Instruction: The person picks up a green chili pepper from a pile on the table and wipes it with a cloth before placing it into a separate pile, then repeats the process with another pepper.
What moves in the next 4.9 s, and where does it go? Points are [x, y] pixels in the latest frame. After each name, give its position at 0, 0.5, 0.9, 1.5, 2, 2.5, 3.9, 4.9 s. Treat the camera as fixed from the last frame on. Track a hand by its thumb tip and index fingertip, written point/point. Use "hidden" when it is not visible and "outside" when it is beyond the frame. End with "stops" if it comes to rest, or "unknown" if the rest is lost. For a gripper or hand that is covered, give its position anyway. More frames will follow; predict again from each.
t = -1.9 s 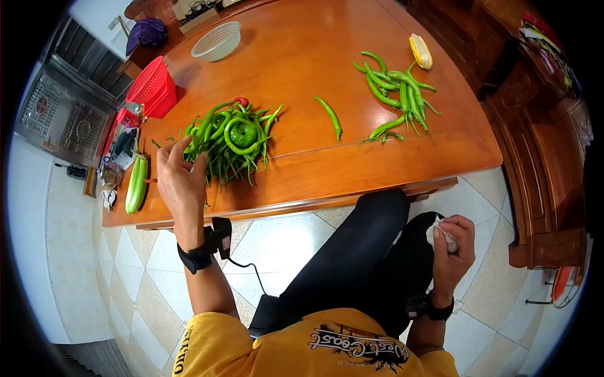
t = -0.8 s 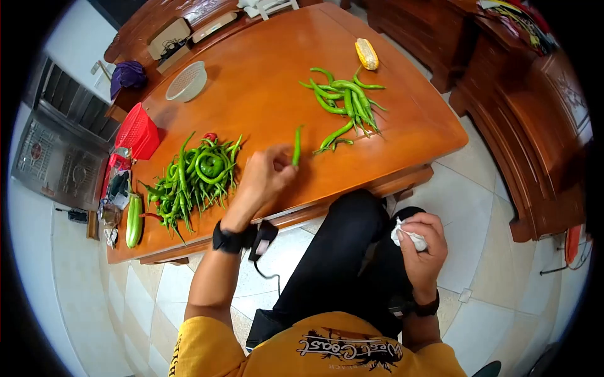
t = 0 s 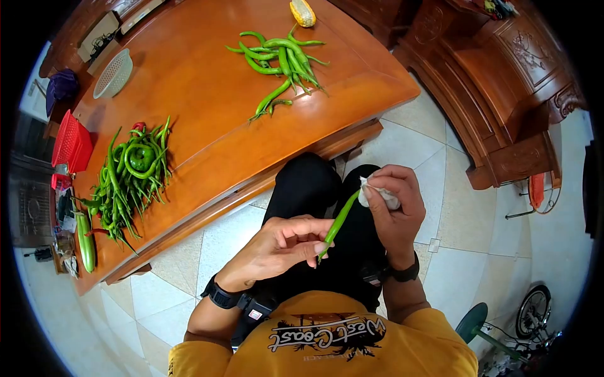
green chili pepper: [340, 221] [340, 212] [344, 203] [338, 194] [342, 221] [329, 222] [327, 209] [332, 218]
crumpled white cloth: [377, 196] [369, 199] [337, 243] [341, 228] [370, 196] [354, 216] [354, 210] [368, 199]
left hand: [324, 248]/[341, 225] [321, 245]/[336, 219] [322, 240]/[337, 217] [323, 239]/[336, 214] [320, 248]/[339, 225] [312, 242]/[332, 220] [314, 236]/[326, 206] [311, 247]/[330, 222]
right hand: [366, 190]/[371, 183] [361, 201]/[366, 192] [336, 252]/[331, 244] [333, 229]/[334, 218] [363, 195]/[367, 181] [344, 216]/[347, 205] [344, 208]/[345, 199] [356, 198]/[362, 187]

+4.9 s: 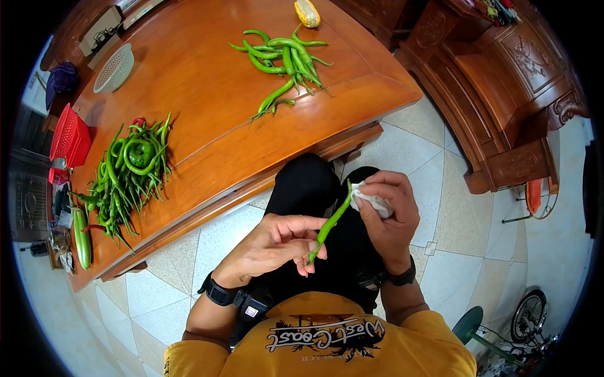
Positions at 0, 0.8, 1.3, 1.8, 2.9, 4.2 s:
green chili pepper: [334, 219] [332, 212] [334, 210] [329, 215] [328, 211] [310, 212]
crumpled white cloth: [370, 201] [361, 214] [369, 202] [356, 211] [373, 201] [348, 220]
left hand: [312, 248]/[331, 223] [320, 240]/[330, 216] [323, 242]/[332, 213] [325, 243]/[332, 211] [318, 240]/[325, 214] [319, 222]/[326, 217]
right hand: [358, 199]/[364, 189] [347, 212]/[351, 205] [357, 198]/[362, 188] [343, 209]/[347, 201] [361, 202]/[367, 192] [337, 224]/[338, 212]

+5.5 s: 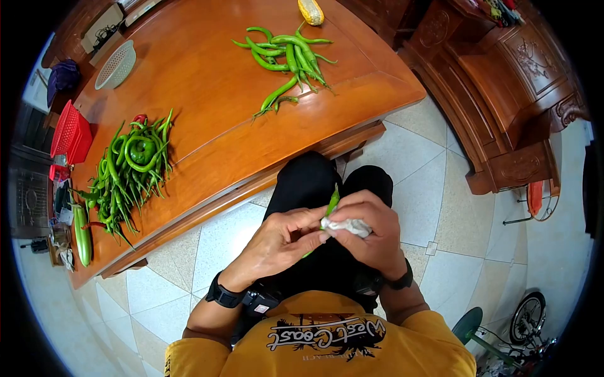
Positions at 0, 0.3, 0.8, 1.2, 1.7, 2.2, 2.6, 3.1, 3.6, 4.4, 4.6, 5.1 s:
green chili pepper: [329, 210] [328, 223] [324, 224] [328, 226] [330, 228] [324, 223] [323, 222] [325, 223] [323, 223] stops
crumpled white cloth: [346, 226] [357, 212] [347, 227] [359, 212] [361, 208] [356, 216] [349, 222] [358, 212] [356, 212] [333, 212] [336, 211] [339, 219]
left hand: [328, 237]/[339, 205] [327, 244]/[336, 209] [326, 243]/[333, 208] [328, 246]/[337, 214] [328, 244]/[338, 220] [320, 234]/[336, 209] [319, 233]/[338, 210] [327, 251]/[340, 208] [326, 247]/[337, 210] [325, 239]/[336, 220] stops
right hand: [332, 230]/[335, 216] [344, 212]/[350, 201] [331, 231]/[334, 220] [346, 213]/[350, 201] [347, 211]/[352, 198] [339, 216]/[345, 205] [333, 223]/[337, 213] [343, 213]/[347, 202] [343, 214]/[348, 199] [326, 224]/[320, 210] [326, 225]/[325, 213] [329, 226]/[333, 213]

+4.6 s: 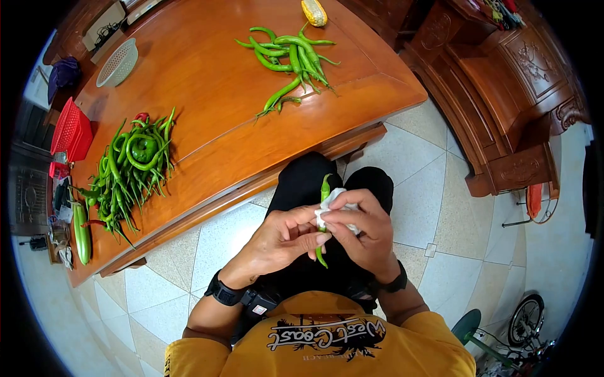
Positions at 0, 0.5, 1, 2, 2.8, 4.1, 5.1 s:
green chili pepper: [323, 226] [323, 227] [328, 229] [266, 202] [99, 171] hidden hidden
green chili pepper: [282, 91] [282, 91] [282, 91] [282, 91] [282, 91] [266, 88] [337, 221]
crumpled white cloth: [339, 211] [341, 220] [348, 213] [338, 219] [341, 214] [354, 216] [364, 204]
left hand: [327, 238]/[339, 215] [327, 236]/[340, 220] [327, 243]/[335, 243] [264, 218]/[275, 188] [104, 175]/[94, 168] [245, 93]/[241, 82] [323, 240]/[340, 219]
right hand: [329, 225]/[328, 213] [332, 227]/[336, 214] [337, 216]/[345, 200] [333, 221]/[337, 208] [336, 217]/[340, 203] [343, 219]/[351, 206] [352, 206]/[363, 190]

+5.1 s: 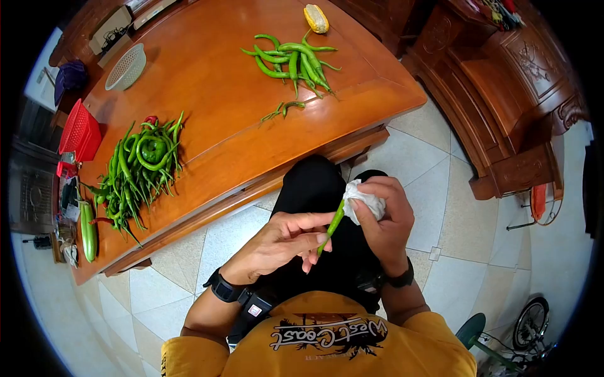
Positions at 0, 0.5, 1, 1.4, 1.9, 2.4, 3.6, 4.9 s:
green chili pepper: [337, 219] [337, 214] [337, 211] [337, 202] [337, 203] [331, 204] [333, 210] [329, 221]
crumpled white cloth: [363, 202] [362, 201] [361, 201] [345, 219] [345, 221] [341, 223] [348, 219] [351, 222]
right hand: [352, 204]/[362, 188] [352, 202]/[362, 189] [351, 204]/[359, 189] [335, 223]/[340, 209] [335, 225]/[341, 210] [331, 228]/[338, 214] [336, 225]/[342, 213] [342, 221]/[336, 207]

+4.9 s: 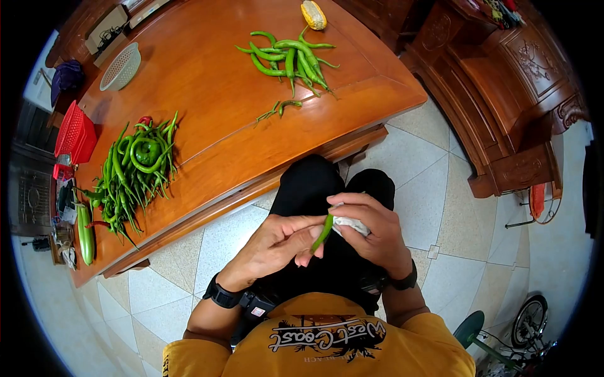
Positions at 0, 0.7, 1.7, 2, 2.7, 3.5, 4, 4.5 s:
green chili pepper: [327, 224] [345, 215] [340, 219] [336, 211] [334, 217] [331, 222] [332, 209] [332, 222]
crumpled white cloth: [350, 226] [343, 239] [367, 204] [346, 227] [348, 225] [357, 212] [340, 232] [357, 212]
left hand: [317, 233]/[334, 219] [327, 227]/[333, 205] [334, 248]/[334, 232] [328, 244]/[330, 226] [330, 242]/[333, 227] [313, 235]/[332, 219] [318, 230]/[332, 217] [318, 241]/[338, 223]
right hand: [341, 225]/[335, 211] [336, 230]/[334, 214] [360, 206]/[364, 197] [337, 229]/[339, 221] [343, 222]/[341, 213] [346, 205]/[349, 196] [328, 228]/[326, 222] [347, 205]/[352, 197]

